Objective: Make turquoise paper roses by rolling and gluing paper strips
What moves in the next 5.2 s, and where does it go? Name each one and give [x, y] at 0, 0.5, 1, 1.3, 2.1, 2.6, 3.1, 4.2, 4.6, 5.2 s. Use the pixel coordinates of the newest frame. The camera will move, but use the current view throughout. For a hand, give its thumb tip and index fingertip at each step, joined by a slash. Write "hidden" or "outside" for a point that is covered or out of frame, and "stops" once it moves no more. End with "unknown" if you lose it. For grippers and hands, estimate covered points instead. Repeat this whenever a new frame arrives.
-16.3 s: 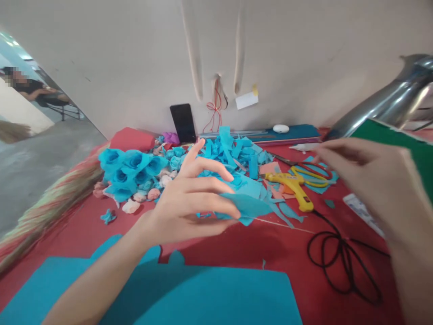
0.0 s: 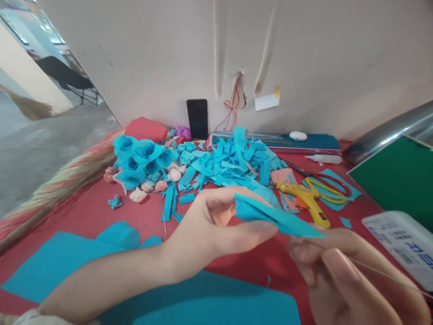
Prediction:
turquoise paper rose on a thin stem: [269, 216] [258, 212] [238, 189] [256, 207] [265, 210] [279, 210] [276, 212] [271, 210] [260, 198] [264, 203]
left hand: [283, 238]/[289, 226] [283, 229]/[285, 223] [258, 198]/[258, 200] [260, 223]/[261, 221] [276, 233]/[278, 234] [284, 233]/[283, 233] [295, 242]/[277, 236] [291, 241]/[295, 238] [292, 228]/[260, 233] [293, 239]/[274, 233]
right hand: [318, 240]/[301, 263] [330, 267]/[306, 245] [321, 216]/[311, 201] [279, 227]/[272, 220] [277, 229]/[283, 251] [277, 233]/[280, 254] [281, 237]/[297, 261] [283, 235]/[285, 254] [276, 238]/[270, 243] [270, 226]/[260, 223]

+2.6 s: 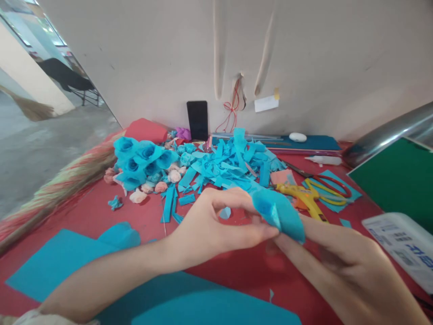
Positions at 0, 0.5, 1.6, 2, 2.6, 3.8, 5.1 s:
turquoise paper rose on a thin stem: [276, 212] [273, 214] [268, 212] [257, 200] [261, 205] [265, 207] [263, 209]
left hand: [280, 235]/[279, 235] [291, 244]/[273, 238] [287, 243]/[291, 240] [288, 230]/[257, 235] [289, 241]/[270, 235] [285, 236]/[289, 234] [278, 232]/[281, 237]
right hand: [274, 235]/[277, 256] [278, 238]/[293, 263] [280, 237]/[281, 256] [273, 240]/[266, 245] [266, 228]/[257, 225] [291, 242]/[276, 243] [287, 234]/[281, 234]

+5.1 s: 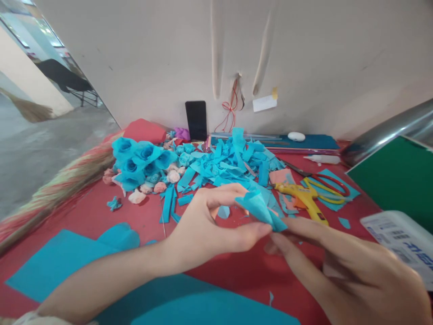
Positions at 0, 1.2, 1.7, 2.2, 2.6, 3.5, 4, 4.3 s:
turquoise paper rose on a thin stem: [259, 208] [268, 207] [271, 206] [261, 214] [256, 224] [249, 216] [249, 216] [242, 200]
left hand: [273, 230]/[276, 236] [276, 235]/[277, 235] [280, 243]/[269, 235] [281, 246]/[271, 242] [275, 245]/[273, 238] [263, 227]/[267, 226] [259, 227]/[265, 225] [250, 212]/[256, 212]

